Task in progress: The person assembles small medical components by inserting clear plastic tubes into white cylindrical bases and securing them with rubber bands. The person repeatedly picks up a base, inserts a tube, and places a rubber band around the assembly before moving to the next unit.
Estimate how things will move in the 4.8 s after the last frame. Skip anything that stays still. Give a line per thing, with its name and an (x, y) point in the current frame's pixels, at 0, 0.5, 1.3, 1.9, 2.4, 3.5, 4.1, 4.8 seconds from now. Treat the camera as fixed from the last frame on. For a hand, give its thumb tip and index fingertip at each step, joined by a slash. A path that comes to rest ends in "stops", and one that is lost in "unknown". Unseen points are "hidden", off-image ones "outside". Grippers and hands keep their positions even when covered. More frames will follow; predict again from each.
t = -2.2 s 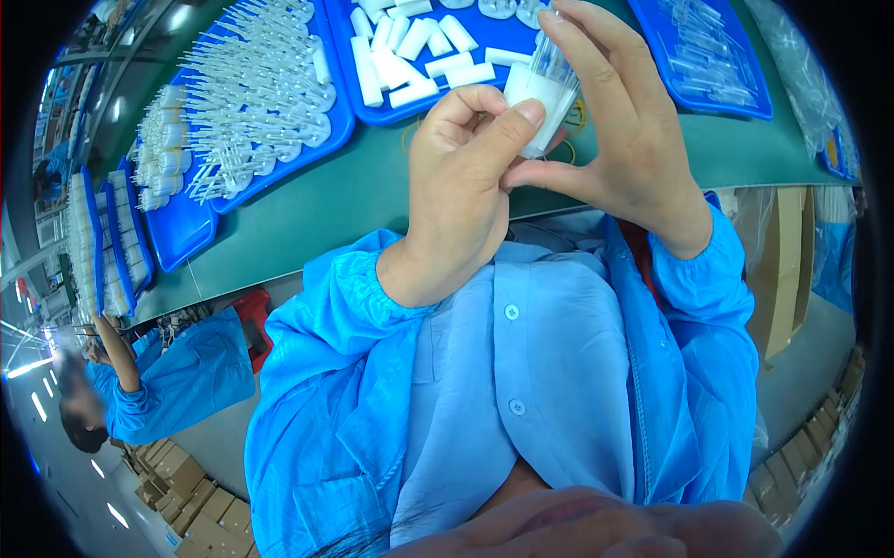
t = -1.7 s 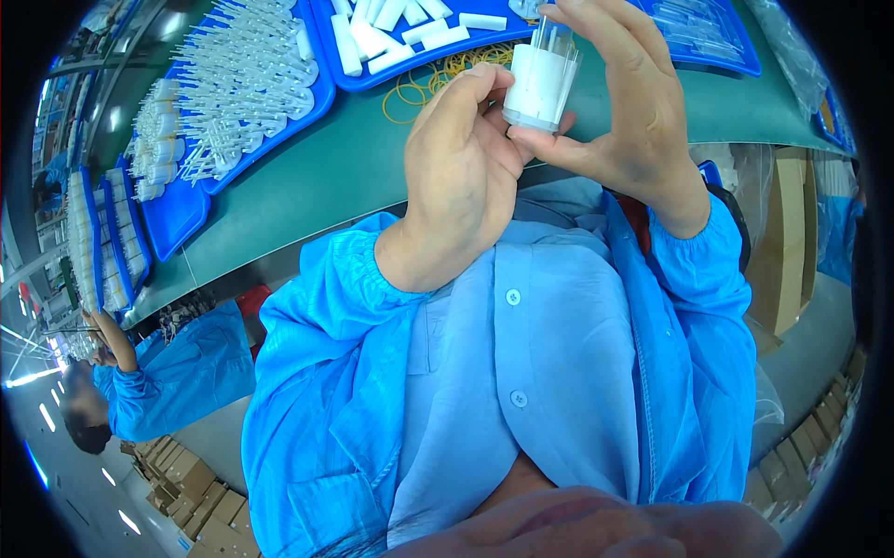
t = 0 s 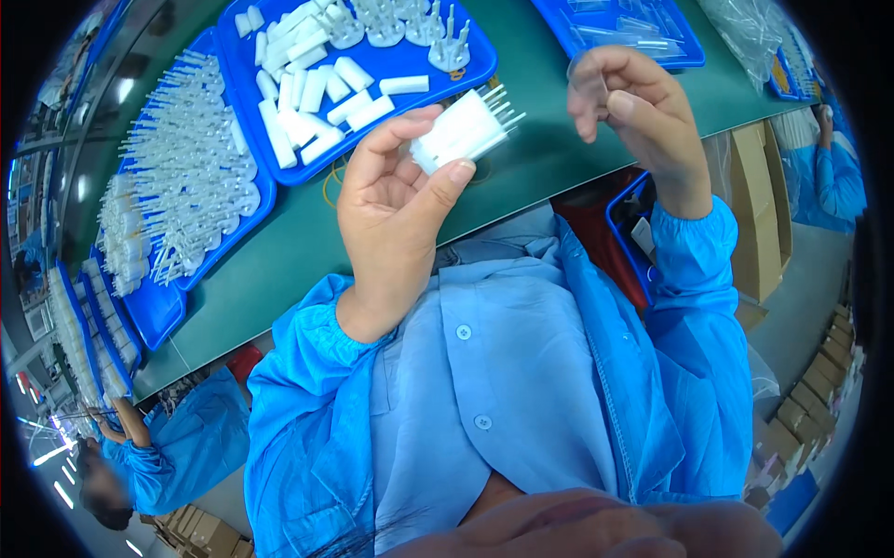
white cylindrical assembly with pins: (460, 134) (441, 169) (429, 155) stops
clear plastic tube: (587, 84) (558, 134) (553, 101) (510, 106) (506, 125) (504, 115) (497, 126) (497, 121)
left hand: (464, 171)/(429, 120) (449, 211)/(410, 160) (438, 193)/(402, 146) (438, 193)/(412, 146) (445, 187)/(420, 144) (412, 179)/(411, 138) (405, 172)/(407, 135) (414, 173)/(421, 142)
right hand: (619, 94)/(580, 76) (605, 122)/(564, 104) (594, 66)/(555, 59) (550, 75)/(520, 60) (524, 113)/(513, 83) (547, 87)/(525, 69) (526, 99)/(511, 85) (526, 93)/(507, 83)

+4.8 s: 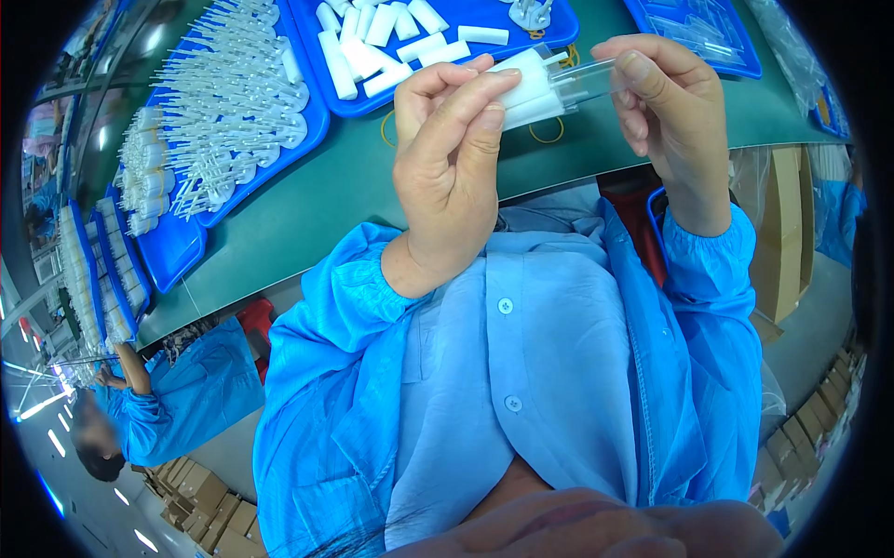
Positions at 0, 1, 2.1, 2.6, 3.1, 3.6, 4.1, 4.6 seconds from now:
white cylindrical assembly with pins: (522, 91) (505, 93) (522, 94) (512, 94) (515, 96) (491, 77) (518, 84) (520, 85)
clear plastic tube: (587, 81) (575, 90) (563, 61) (526, 49) (523, 57) hidden hidden hidden
left hand: (504, 113)/(518, 82) (528, 123)/(520, 96) (521, 116)/(493, 96) (511, 96)/(496, 90) (441, 88)/(485, 92) (488, 93)/(469, 77) (521, 110)/(494, 74) (531, 116)/(497, 75)
right hand: (621, 60)/(600, 47) (610, 81)/(595, 57) (590, 37)/(558, 25) (516, 119)/outside (519, 112)/(533, 17) (541, 98)/(545, 34) (669, 5)/outside (671, 66)/(653, 34)

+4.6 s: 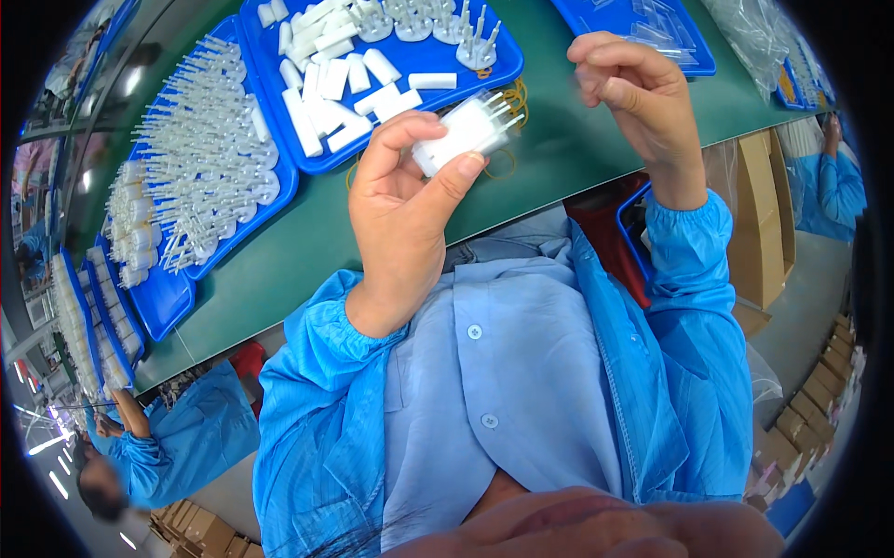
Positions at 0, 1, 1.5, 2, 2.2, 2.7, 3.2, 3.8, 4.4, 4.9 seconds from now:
white cylindrical assembly with pins: (462, 134) (436, 142) (441, 140) (441, 138) (439, 139) (429, 136) (428, 137) (423, 137) (429, 139) (437, 142)
clear plastic tube: (592, 80) (512, 100) (516, 110) (507, 116) (502, 119) (500, 127) (499, 131) (497, 130) (498, 135) (505, 119)
left hand: (475, 162)/(441, 128) (445, 180)/(422, 129) (447, 176)/(428, 128) (453, 175)/(434, 129) (452, 175)/(443, 139) (451, 168)/(445, 138) (462, 176)/(452, 151) (461, 177)/(449, 159) (470, 173)/(456, 153) (456, 165)/(433, 144)
right hand: (611, 87)/(591, 59) (564, 84)/(541, 65) (564, 99)/(543, 80) (545, 109)/(526, 86) (542, 111)/(524, 86) (545, 118)/(525, 95) (553, 122)/(536, 105) (545, 121)/(527, 100) (553, 125)/(532, 111) (537, 108)/(519, 76)

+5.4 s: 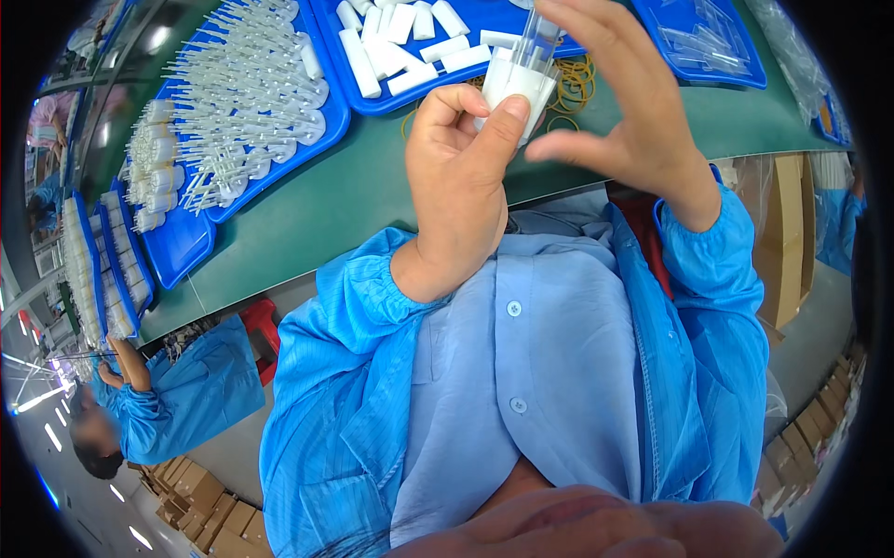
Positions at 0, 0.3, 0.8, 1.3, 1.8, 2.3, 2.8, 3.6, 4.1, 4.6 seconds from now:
white cylindrical assembly with pins: (515, 93) (512, 100) (509, 103) (488, 127) (460, 144) (458, 153) (519, 164) (459, 180) (473, 180) (481, 159)
clear plastic tube: (538, 42) (522, 51) (515, 89) hidden hidden hidden hidden hidden hidden hidden
yellow rubber band: (563, 130) (563, 130) (563, 130) (563, 130) (563, 130) (563, 137) (516, 115) (532, 210) (574, 195) (457, 170)
left hand: (512, 106)/(497, 103) (493, 93)/(497, 99) (432, 79)/(496, 67) (533, 137)/(525, 106) (496, 147)/(470, 115) (490, 152)/(469, 124) (544, 185)/(519, 112) (508, 217)/(510, 178) (472, 142)/(532, 142) (522, 179)/(468, 88)
right hand: (533, 101)/(554, 2) (518, 125)/(528, 6) (524, 126)/(527, 49) (548, 96)/(564, 22) (587, 119)/(584, 105) (591, 149)/(588, 139) (540, 112)/(534, 110) (540, 219)/(525, 185) (521, 201)/(650, 48) (473, 204)/(446, 68)

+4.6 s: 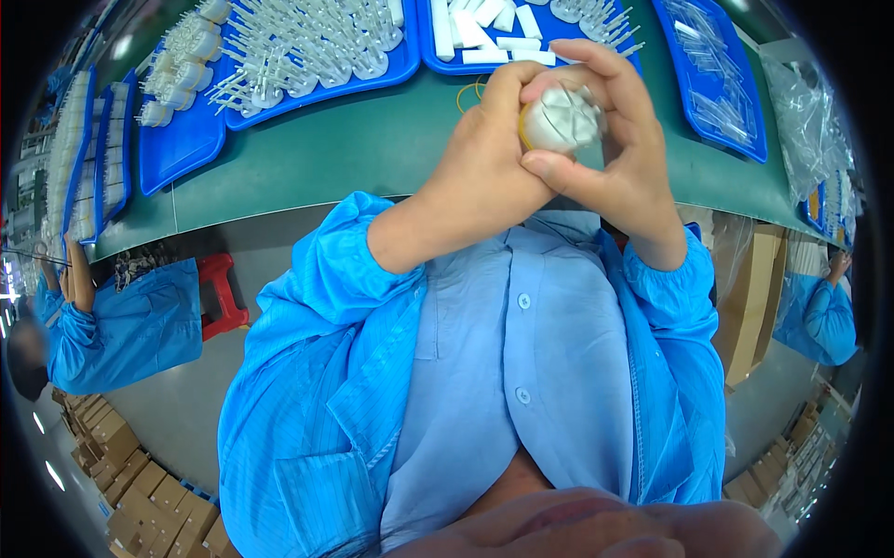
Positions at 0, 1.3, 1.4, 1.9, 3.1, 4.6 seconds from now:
white cylindrical assembly with pins: (562, 120) (140, 145) (142, 143) (142, 114) hidden hidden
left hand: (570, 158)/(552, 72) (169, 131)/(148, 137) (164, 135)/(143, 140) (172, 115)/(153, 123) outside (482, 21)/outside
right hand: (534, 160)/(554, 46) (530, 91)/(517, 46) (532, 89)/(519, 46) (581, 91)/(572, 55) (585, 65)/(581, 56) (599, 5)/outside

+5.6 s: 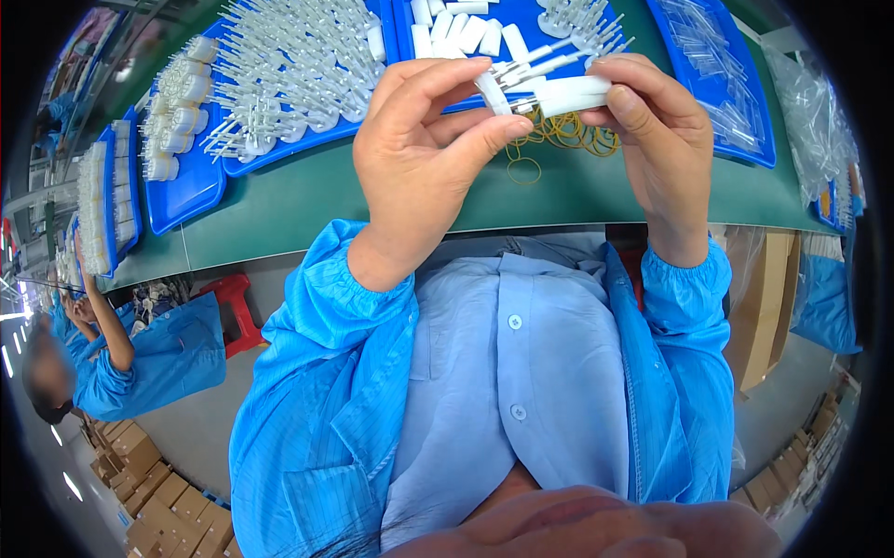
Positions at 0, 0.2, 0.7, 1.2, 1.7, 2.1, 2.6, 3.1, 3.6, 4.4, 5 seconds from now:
white round base with long pins: (503, 89) (522, 110) (502, 121) (513, 145) (435, 118) (416, 109) (471, 116) (513, 132) (514, 138) (402, 108) (439, 103)
white wedge-shaped insert: (573, 95) (558, 117) (535, 126) (538, 130) (467, 121) (448, 125) (510, 129) (550, 153) (552, 154) (434, 99) (475, 96)
pair of white wedge-shaped inserts: hidden hidden hidden hidden (518, 35) (537, 11) (589, 84) (582, 125) (549, 133) hidden hidden
white wedge-shaped insert: hidden hidden hidden hidden hidden hidden hidden hidden hidden (534, 49) (569, 73)
left hand: (513, 125)/(484, 61) (534, 148)/(511, 82) (511, 150)/(490, 91) (506, 168)/(500, 109) (434, 141)/(414, 91) (433, 136)/(407, 89) (480, 150)/(451, 94) (515, 163)/(504, 111) (520, 166)/(512, 115) (428, 127)/(388, 83) (456, 128)/(425, 74)
right hand: (618, 96)/(596, 67) (602, 114)/(586, 89) (567, 136)/(559, 109) (548, 150)/(541, 134) (523, 46)/(532, 35) (561, 22)/(544, 1) (613, 97)/(603, 72) (611, 116)/(588, 100) (588, 124)/(564, 109) (524, 57)/(522, 41) (586, 56)/(572, 37)

